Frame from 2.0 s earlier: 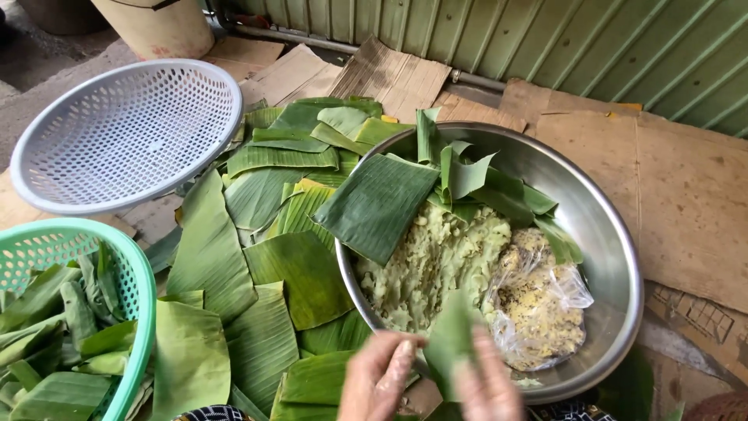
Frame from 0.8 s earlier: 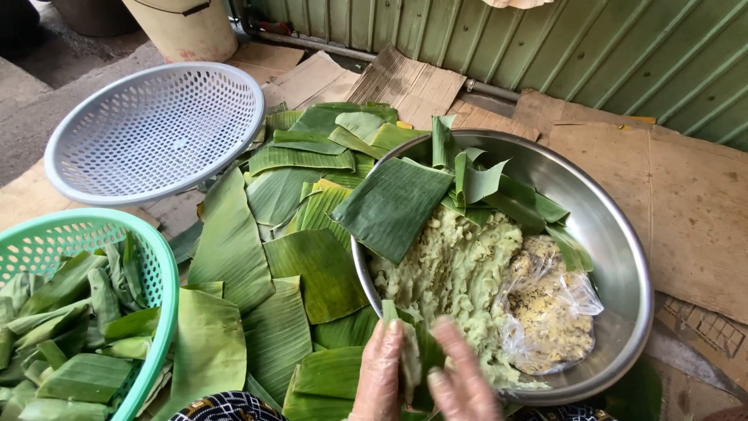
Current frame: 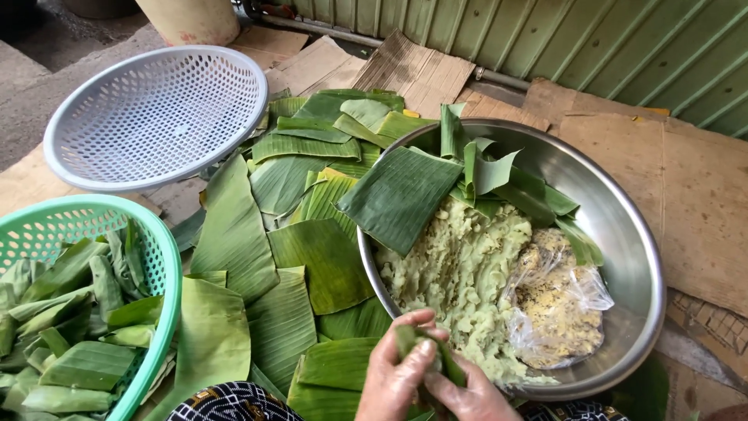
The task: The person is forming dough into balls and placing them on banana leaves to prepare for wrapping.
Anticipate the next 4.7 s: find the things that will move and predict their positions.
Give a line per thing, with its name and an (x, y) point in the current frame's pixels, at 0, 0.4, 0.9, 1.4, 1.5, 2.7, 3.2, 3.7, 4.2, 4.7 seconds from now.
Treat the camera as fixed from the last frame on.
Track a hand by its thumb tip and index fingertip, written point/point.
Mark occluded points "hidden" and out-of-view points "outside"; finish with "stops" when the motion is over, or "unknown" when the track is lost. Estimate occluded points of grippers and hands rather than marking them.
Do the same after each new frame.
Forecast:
folded banana leaf parcel: (428, 357) (407, 364) (385, 363) hidden hidden hidden hidden hidden hidden hidden
ribbed banana leaf wrapper: (282, 326) (282, 326) (282, 326) (282, 326) (282, 326) (295, 324) (320, 313) (389, 357) (401, 378) (461, 386)
bright green banana leaf: (331, 379) (331, 379) (331, 379) (331, 379) (333, 392) (409, 382) (381, 305) stops
left hand: (427, 345)/(431, 313) (418, 333)/(411, 317) (370, 324)/(385, 346) unknown
right hand: (429, 373)/(414, 333) (418, 369)/(402, 360) (393, 372)/(399, 357) (352, 363)/(353, 325) (361, 374)/(362, 370) (477, 419)/(473, 405) (410, 402)/(411, 352) (446, 360)/(443, 346) (446, 367)/(436, 346) (431, 295)/(421, 273)

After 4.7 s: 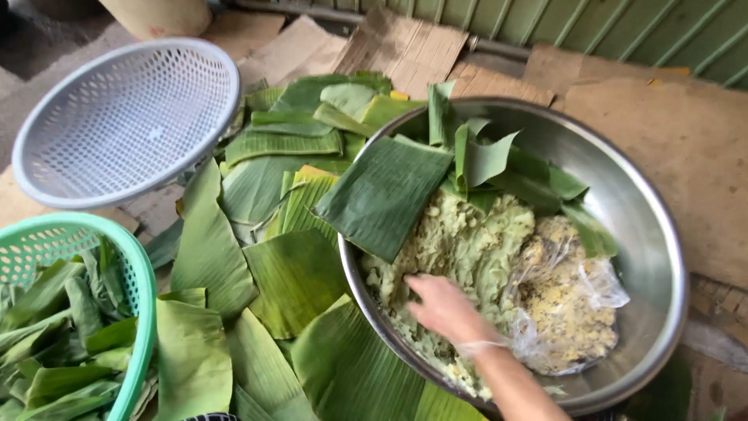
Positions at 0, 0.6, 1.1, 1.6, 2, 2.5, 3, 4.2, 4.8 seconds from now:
pale green dough ball: hidden hidden (472, 377) (484, 346) (421, 281) (432, 302) (431, 301) (414, 297) (427, 300)
right hand: (416, 302)/(407, 277) (407, 323)/(393, 306) (476, 385)/(471, 374) (465, 352)/(455, 348) (464, 333)/(460, 325) (453, 331)/(443, 311) (441, 320)/(431, 270) (516, 309)/(504, 304) (506, 305)/(497, 283)

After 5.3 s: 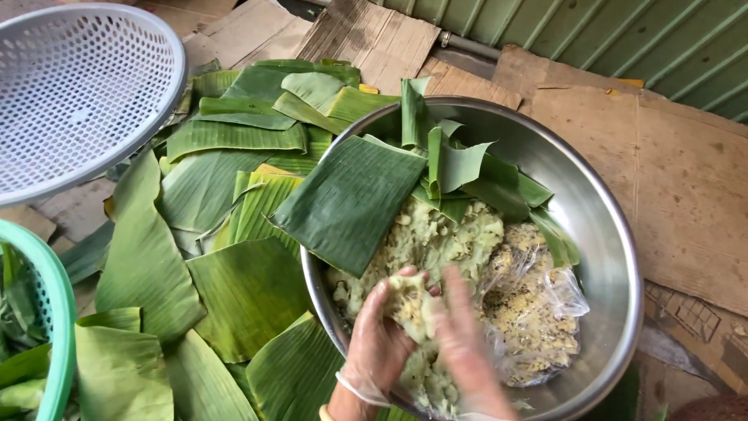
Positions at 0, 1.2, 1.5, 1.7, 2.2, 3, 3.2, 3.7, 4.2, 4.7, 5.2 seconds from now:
ribbed banana leaf wrapper: outside outside outside outside outside (403, 393) (430, 410) outside outside outside outside
pale green dough ball: (413, 304) (410, 311) (400, 302) (412, 314) (432, 353) (401, 420) (399, 406) outside outside outside outside
left hand: (388, 287)/(412, 270) (396, 288)/(402, 283) (412, 294)/(402, 278) (400, 285)/(403, 276) (412, 347)/(415, 306) outside/(370, 405) (359, 387)/(377, 366) (347, 387)/(376, 387) (372, 412)/(421, 410) (367, 417)/(402, 403) (345, 398)/(370, 376)
right hand: (443, 303)/(457, 263) (417, 355)/(416, 304) (418, 341)/(414, 332) (474, 381)/(466, 366) (434, 368)/(438, 327) (395, 384)/(399, 350) (381, 413)/(396, 366) outside/(384, 414) (452, 394)/(446, 365) outside outside/(432, 376)

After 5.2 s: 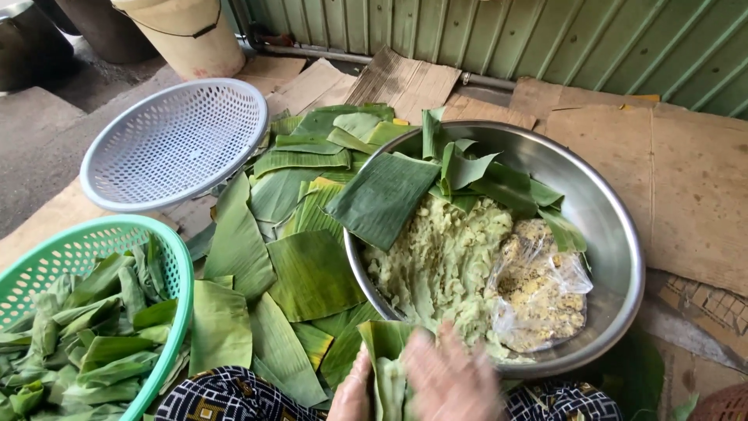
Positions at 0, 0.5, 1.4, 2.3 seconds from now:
ribbed banana leaf wrapper: (392, 368) (407, 380) (357, 386) (382, 394)
pale green dough ball: (392, 388) (396, 395) (359, 392) hidden
torn banana leaf piece: hidden hidden (488, 399) (460, 411)
left hand: (365, 351)/(387, 342) (384, 370)/(408, 359) (342, 357)/(372, 358) (371, 367)/(398, 373)
right hand: (434, 375)/(437, 339) (423, 412)/(422, 314) (483, 384)/(494, 352) (395, 404)/(386, 372)

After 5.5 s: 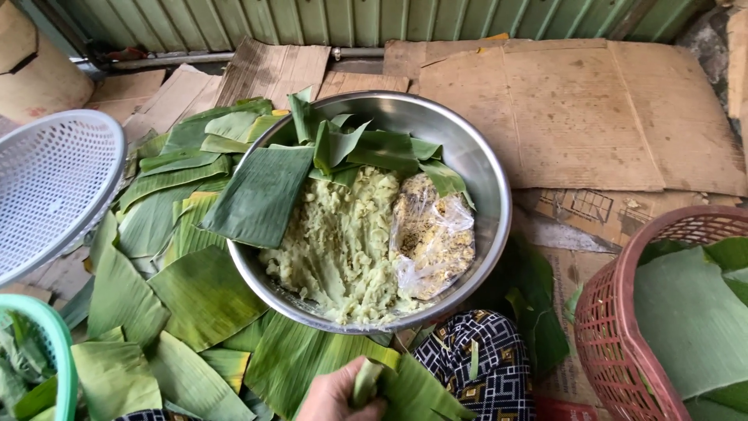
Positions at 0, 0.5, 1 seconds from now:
ribbed banana leaf wrapper: (367, 384) (395, 400) (360, 379)
torn banana leaf piece: (421, 394) (413, 390) (399, 382)
left hand: (375, 413)/(389, 363) (407, 413)/(414, 384) (380, 402)/(393, 357)

